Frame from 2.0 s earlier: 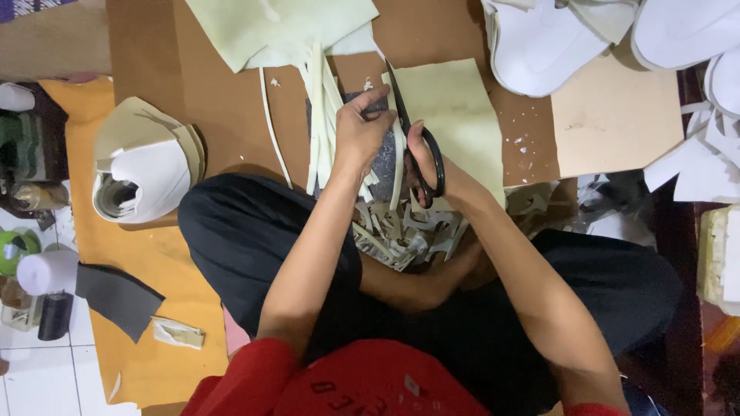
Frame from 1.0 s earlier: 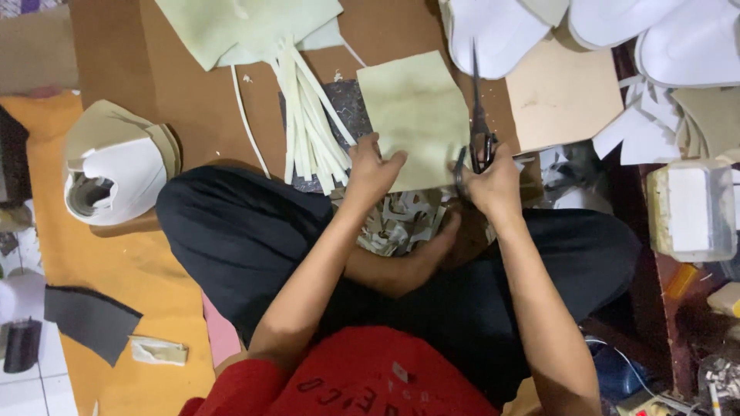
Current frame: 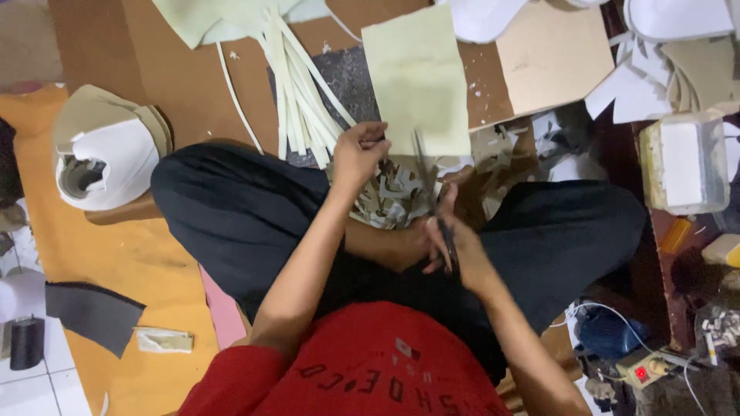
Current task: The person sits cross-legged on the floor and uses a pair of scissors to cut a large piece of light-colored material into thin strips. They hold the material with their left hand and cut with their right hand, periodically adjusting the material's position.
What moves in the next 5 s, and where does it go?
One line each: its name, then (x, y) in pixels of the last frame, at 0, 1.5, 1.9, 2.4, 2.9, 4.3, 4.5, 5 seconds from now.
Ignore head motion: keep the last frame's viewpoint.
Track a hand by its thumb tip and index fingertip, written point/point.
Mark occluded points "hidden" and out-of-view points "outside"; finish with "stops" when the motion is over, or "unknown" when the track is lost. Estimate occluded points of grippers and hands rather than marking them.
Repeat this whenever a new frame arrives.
large black scissors: (434, 205) (411, 200) (409, 193) (411, 176) (410, 163) (401, 123) (399, 113) (395, 103)
left hand: (388, 143)/(385, 129) (395, 142)/(389, 123) (396, 140)/(387, 120) (392, 127)/(383, 108) (391, 114)/(382, 94) (380, 77)/(367, 60) (380, 76)/(369, 59) (371, 61)/(363, 42)
right hand: (428, 219)/(430, 232) (410, 210)/(409, 246) (415, 197)/(408, 232) (412, 179)/(409, 226) (416, 167)/(413, 211) (399, 126)/(398, 173) (399, 115)/(396, 165) (391, 108)/(401, 155)

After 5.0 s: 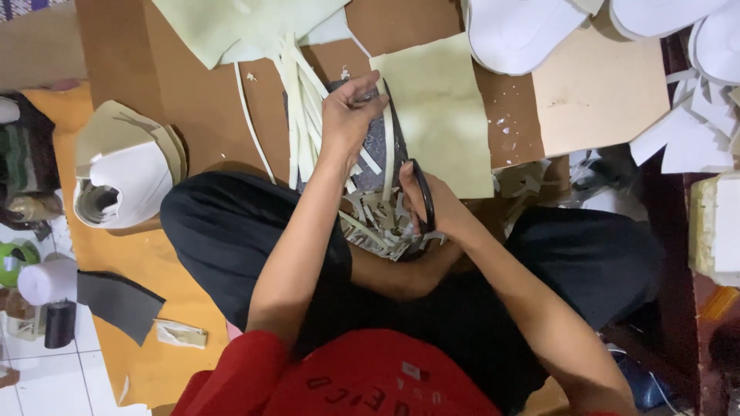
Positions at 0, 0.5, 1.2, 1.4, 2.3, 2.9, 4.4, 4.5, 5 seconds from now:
large black scissors: (405, 153) (398, 143) (429, 129) (490, 126) (578, 178) (496, 238) (414, 244) (413, 245) (414, 238)
pale yellow-green sheet: (436, 116) (434, 120) (432, 124) (424, 124) (442, 125) (453, 114) (416, 118) stops
thin pale strip: (388, 133) (384, 133) (334, 116) hidden hidden hidden hidden hidden hidden
left hand: (385, 97)/(377, 74) (378, 88)/(371, 67) (316, 80)/(316, 60) (333, 102)/(346, 93) (402, 151)/(404, 129) (412, 162)/(407, 120) (396, 183)/(388, 159) (396, 183)/(388, 159) (396, 173)/(388, 153)
right hand: (399, 161)/(409, 205) (395, 149)/(409, 192) (423, 150)/(428, 175) (448, 162)/(493, 163) (495, 182)/(530, 187) (480, 234)/(483, 233) (407, 254)/(408, 280) (405, 254)/(408, 287) (406, 254)/(410, 280)

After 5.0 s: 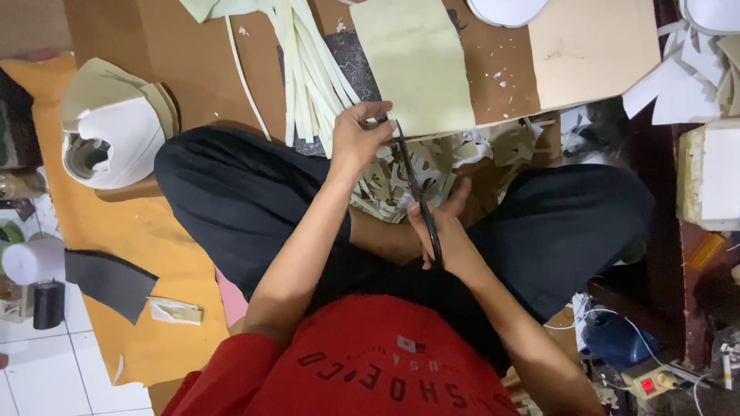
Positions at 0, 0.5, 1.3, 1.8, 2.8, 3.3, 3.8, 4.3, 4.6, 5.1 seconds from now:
large black scissors: (415, 191) (415, 181) (413, 164) (410, 143) (426, 155) (414, 168) (406, 155) (403, 148) (401, 135) (397, 114)
pale yellow-green sheet: (416, 65) (416, 66) (417, 65) (417, 62) (451, 29) (434, 91) (430, 86) stops
thin pale strip: hidden hidden hidden hidden (402, 82) (397, 107) (391, 105) (389, 106) (388, 103) (384, 101)
left hand: (396, 124)/(389, 106) (398, 127)/(388, 109) (392, 107)/(380, 85) (390, 100)/(378, 78) (400, 65)/(395, 32) (397, 113)/(392, 78) (392, 110)/(387, 73) (389, 93)/(381, 59) (389, 91)/(379, 53) (383, 76)/(374, 40)
right hand: (408, 204)/(411, 233) (414, 188)/(419, 233) (409, 171)/(417, 218) (412, 148)/(415, 197) (416, 190)/(417, 183) (413, 175)/(409, 207) (405, 161)/(401, 198) (400, 152)/(395, 188) (399, 137)/(399, 180) (393, 118)/(402, 164)

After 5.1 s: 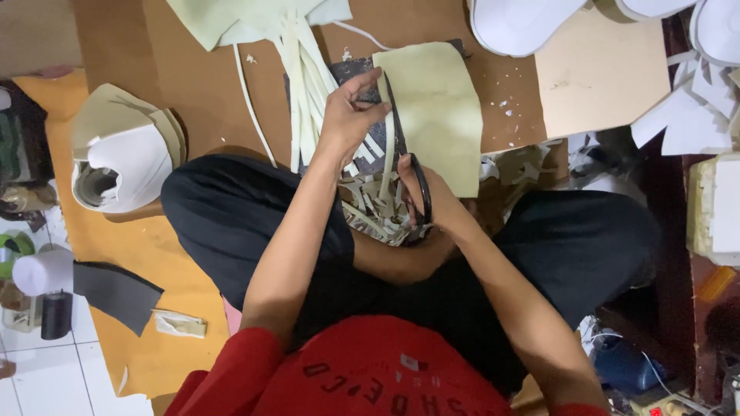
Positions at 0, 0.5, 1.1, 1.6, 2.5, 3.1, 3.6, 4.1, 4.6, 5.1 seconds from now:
large black scissors: (402, 148) (399, 135) (393, 124) (489, 100) (558, 116) (431, 219) (435, 204) (438, 215) (436, 217) (433, 226)
pale yellow-green sheet: (432, 116) (432, 114) (429, 115) (424, 120) (457, 111) (457, 44) (471, 88) (475, 93) (481, 116) (483, 102)
left hand: (389, 106)/(380, 70) (384, 94)/(374, 60) (375, 92)/(368, 57) (356, 96)/(360, 86) (416, 134)/(384, 65) (415, 113)/(419, 54) (429, 140)/(436, 86) (427, 139)/(432, 81) (427, 151)/(436, 105) (423, 149)/(430, 95)
right hand: (399, 153)/(408, 195) (396, 139)/(405, 179) (389, 127)/(403, 173) (442, 142)/(487, 142) (484, 146)/(519, 141) (422, 246)/(420, 238) (430, 228)/(426, 221) (425, 240)/(430, 248) (433, 245)/(425, 250) (421, 258)/(425, 259)

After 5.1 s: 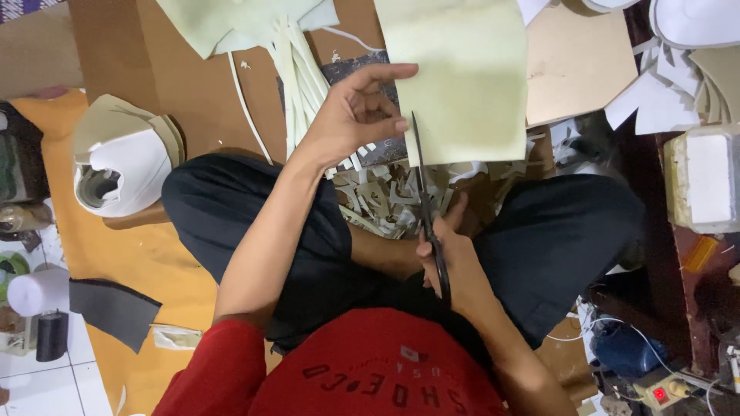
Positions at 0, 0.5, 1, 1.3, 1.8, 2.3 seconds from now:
large black scissors: (424, 206) (428, 207) (433, 221) (439, 221) (439, 222) (438, 227)
pale yellow-green sheet: (459, 76) (468, 94) (482, 110) (474, 95) (489, 100) (492, 115)
left hand: (409, 126)/(412, 75) (416, 143)/(424, 93) (427, 156)/(436, 101) (428, 148)/(433, 83) (435, 152)/(446, 97) (432, 152)/(446, 92)
right hand: (414, 236)/(419, 239) (420, 235)/(420, 245) (427, 251)/(423, 256) (425, 250)/(434, 260) (432, 247)/(432, 259) (428, 254)/(427, 251)

